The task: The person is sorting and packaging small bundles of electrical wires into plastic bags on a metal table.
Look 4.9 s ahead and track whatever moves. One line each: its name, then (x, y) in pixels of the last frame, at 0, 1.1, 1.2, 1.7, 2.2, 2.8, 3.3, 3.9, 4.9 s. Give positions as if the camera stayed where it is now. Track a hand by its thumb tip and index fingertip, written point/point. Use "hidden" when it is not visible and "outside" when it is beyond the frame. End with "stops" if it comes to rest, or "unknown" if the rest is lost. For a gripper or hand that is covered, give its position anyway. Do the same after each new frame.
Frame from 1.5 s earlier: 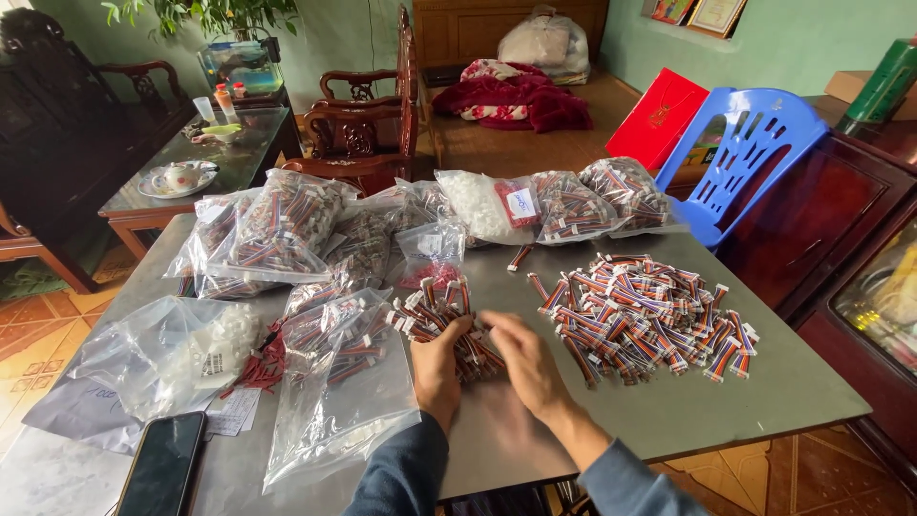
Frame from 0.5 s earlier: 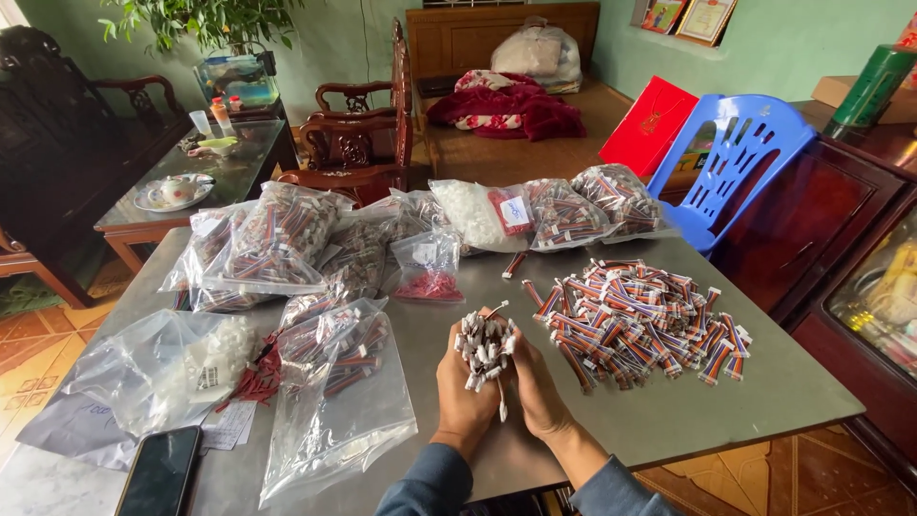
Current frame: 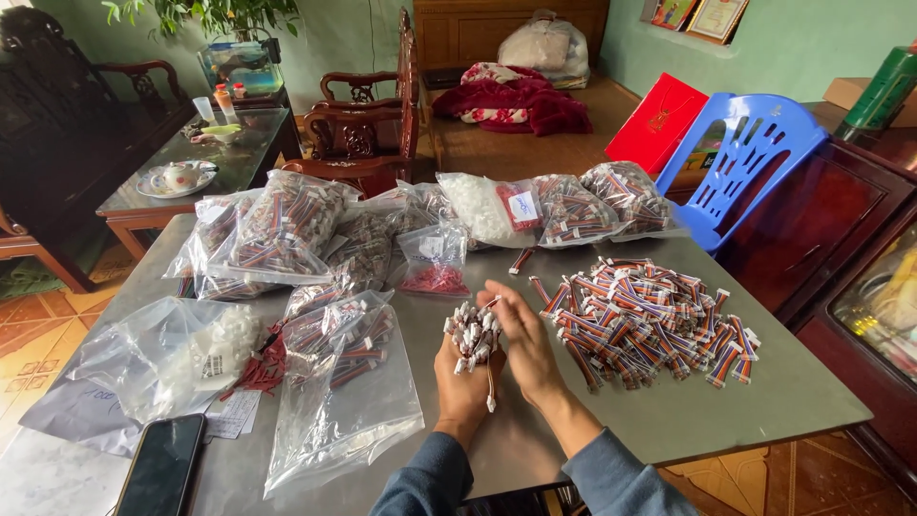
left hand: (499, 350)/(486, 321) (499, 342)/(482, 332) (497, 338)/(482, 329) (501, 345)/(487, 335) (500, 337)/(483, 328) (513, 343)/(494, 323) (510, 340)/(489, 325) (509, 348)/(489, 329) (510, 348)/(488, 340)
right hand: (501, 301)/(485, 284) (477, 293)/(472, 288) (518, 259)/(500, 254) (490, 284)/(490, 283) (496, 328)/(495, 318) (480, 393)/(475, 389) (519, 307)/(513, 308) (483, 321)/(475, 306) (474, 373)/(524, 285)

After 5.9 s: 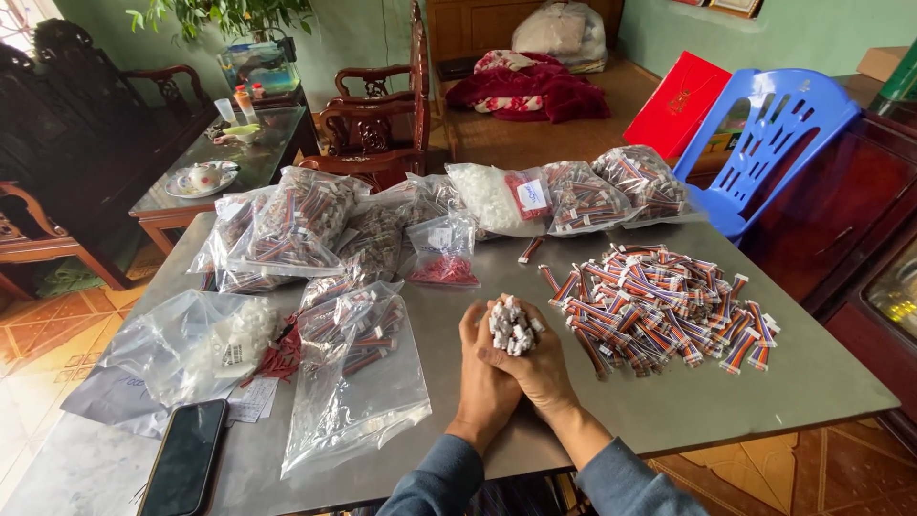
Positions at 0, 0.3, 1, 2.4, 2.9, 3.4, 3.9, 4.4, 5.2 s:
bundle of ribbon wires with white connectors: (512, 325) (530, 323) (460, 435) (437, 361) (448, 357) (452, 364) (453, 370) (452, 373) hidden
clear zip bag partly filled with wires: (354, 373) (354, 373) (380, 350) (455, 359) (447, 357) (451, 369) (453, 367) (465, 376) (394, 347)
left hand: (522, 348)/(512, 310) (548, 386)/(502, 306) (398, 373)/(398, 368) (514, 447)/(545, 407) (446, 372)/(453, 340) (535, 487)/(481, 378) (496, 436)/(519, 396) (400, 359)/(380, 328) (362, 350)/(340, 306)
right hand: (480, 351)/(502, 302) (510, 325)/(516, 325) (432, 465)/(399, 402) (445, 323)/(438, 317) (453, 323)/(453, 331) (478, 386)/(495, 332) (488, 407)/(483, 375) (478, 399)/(482, 347) (388, 358)/(399, 324)

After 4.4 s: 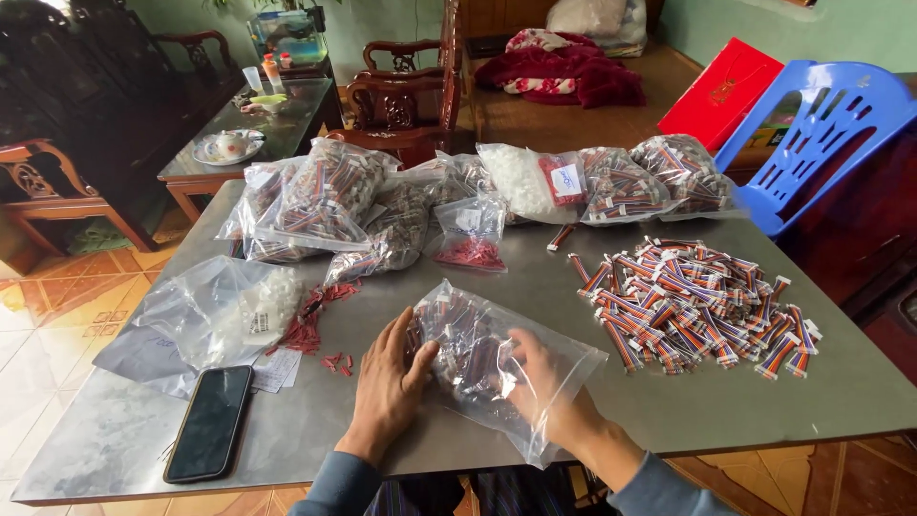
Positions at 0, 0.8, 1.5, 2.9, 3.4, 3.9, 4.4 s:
clear zip bag partly filled with wires: (494, 365) (436, 328) stops
bundle of ribbon wires with white connectors: hidden hidden hidden (575, 332) (577, 320) (571, 310) (570, 306)
left hand: (432, 344)/(411, 310) (392, 331)/(372, 286) (590, 409)/(578, 365) (545, 326)/(534, 312) (576, 313)/(531, 301) (577, 315)/(548, 308) (568, 306)/(541, 299)
right hand: (505, 389)/(513, 337) (417, 341)/(429, 307) (602, 345)/(664, 293) (600, 292)/(605, 296) (592, 339)/(598, 329) (590, 320)/(573, 322) (574, 333)/(559, 337)

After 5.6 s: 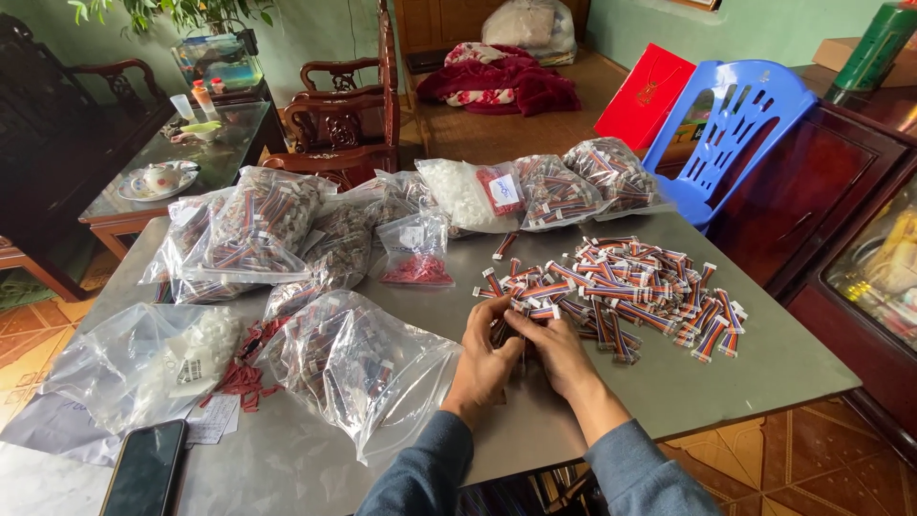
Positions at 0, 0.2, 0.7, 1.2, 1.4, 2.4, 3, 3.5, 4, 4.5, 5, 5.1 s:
bundle of ribbon wires with white connectors: (516, 318) (514, 315) (513, 304) (462, 296) (436, 290) (452, 318) (427, 325) (477, 326) (438, 311) (430, 312) (439, 304) (440, 298)
left hand: (515, 344)/(511, 303) (518, 352)/(505, 301) (510, 327)/(461, 270) (495, 289)/(479, 307) (463, 274)/(464, 291) (497, 325)/(476, 318) (461, 317)/(441, 332) (481, 352)/(459, 336) (460, 306)/(454, 316) (459, 305)/(452, 302) (479, 301)/(455, 300) (486, 300)/(460, 299)
right hand: (485, 310)/(491, 323) (493, 299)/(510, 339) (497, 314)/(504, 292) (501, 318)/(505, 305) (488, 347)/(499, 327) (521, 303)/(516, 298) (466, 313)/(483, 269) (510, 314)/(544, 281) (475, 300)/(541, 283) (506, 327)/(534, 301) (485, 287)/(494, 275) (458, 306)/(459, 295)

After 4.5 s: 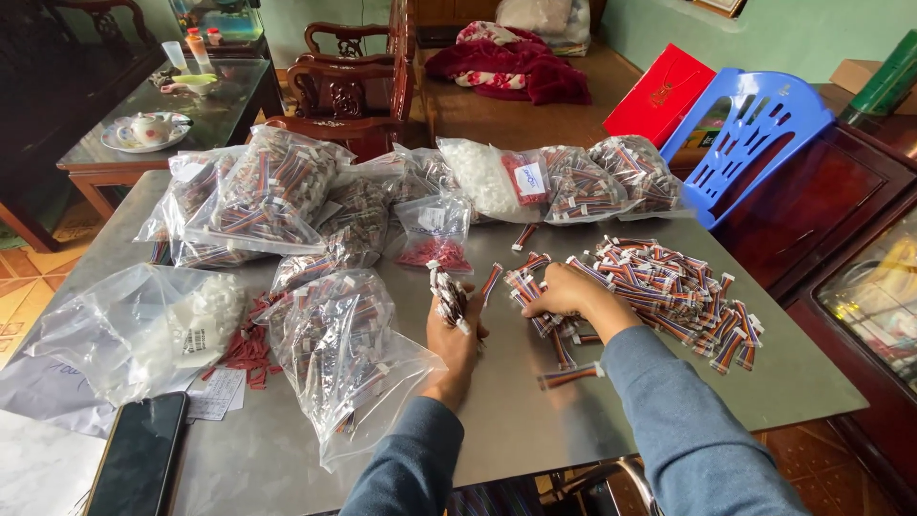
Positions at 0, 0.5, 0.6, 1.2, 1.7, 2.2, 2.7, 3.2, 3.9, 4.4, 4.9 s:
bundle of ribbon wires with white connectors: (451, 300) (459, 291) (462, 286) (442, 297) (436, 296) (438, 297) (439, 293) (438, 295) (433, 296) (426, 290) (437, 301)
single ribbon wire with white connectors: (524, 236) (524, 236) (524, 236) (524, 236) (518, 243) (516, 270) (504, 255) hidden hidden hidden hidden
left hand: (484, 295)/(474, 291) (504, 293)/(475, 289) (512, 292)/(481, 289) (463, 281)/(456, 292) (459, 285)/(456, 300) (469, 302)/(456, 299) (474, 297)/(459, 297) (469, 295)/(453, 299) (469, 286)/(457, 300) (460, 278)/(446, 284) (472, 296)/(465, 300)
right hand: (524, 321)/(552, 296) (509, 278)/(518, 267) (481, 296)/(482, 284) (503, 339)/(468, 287) (535, 252)/(515, 237) (538, 273)/(516, 264) (521, 268)/(510, 256) (521, 313)/(514, 295) (504, 269)/(509, 261) (469, 311)/(447, 299) (489, 346)/(488, 305)

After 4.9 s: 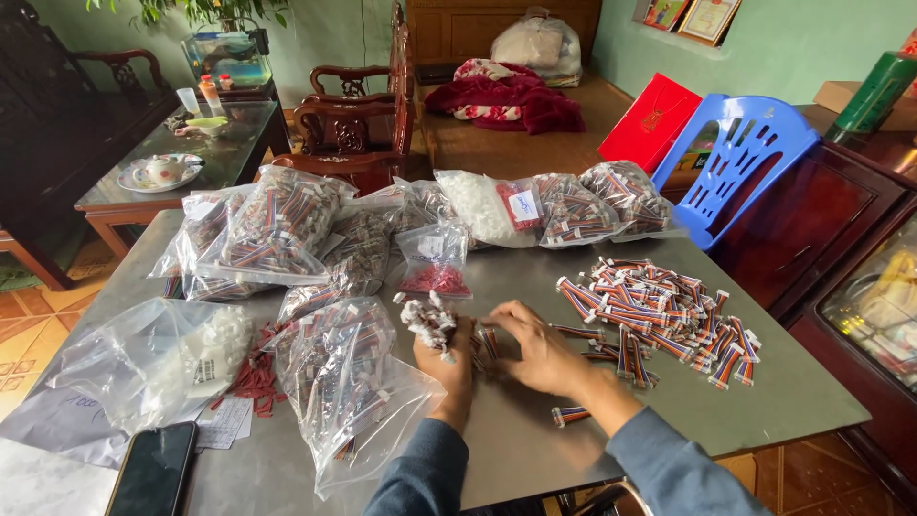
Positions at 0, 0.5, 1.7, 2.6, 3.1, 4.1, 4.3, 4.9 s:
bundle of ribbon wires with white connectors: (437, 325) (479, 324) (448, 320) (466, 325) (443, 327) (452, 326) (452, 326) (438, 318)
left hand: (470, 320)/(464, 324) (505, 339)/(483, 322) (477, 328)/(462, 327) (510, 327)/(492, 326) (480, 324)/(472, 325) (481, 328)/(470, 333) (482, 328)/(472, 332) (485, 306)/(472, 307)
right hand: (489, 368)/(486, 328) (453, 324)/(459, 302) (600, 378)/(645, 345) (538, 335)/(538, 329) (534, 327)/(534, 327) (567, 362)/(572, 353) (551, 323)/(560, 326) (477, 326)/(473, 332)

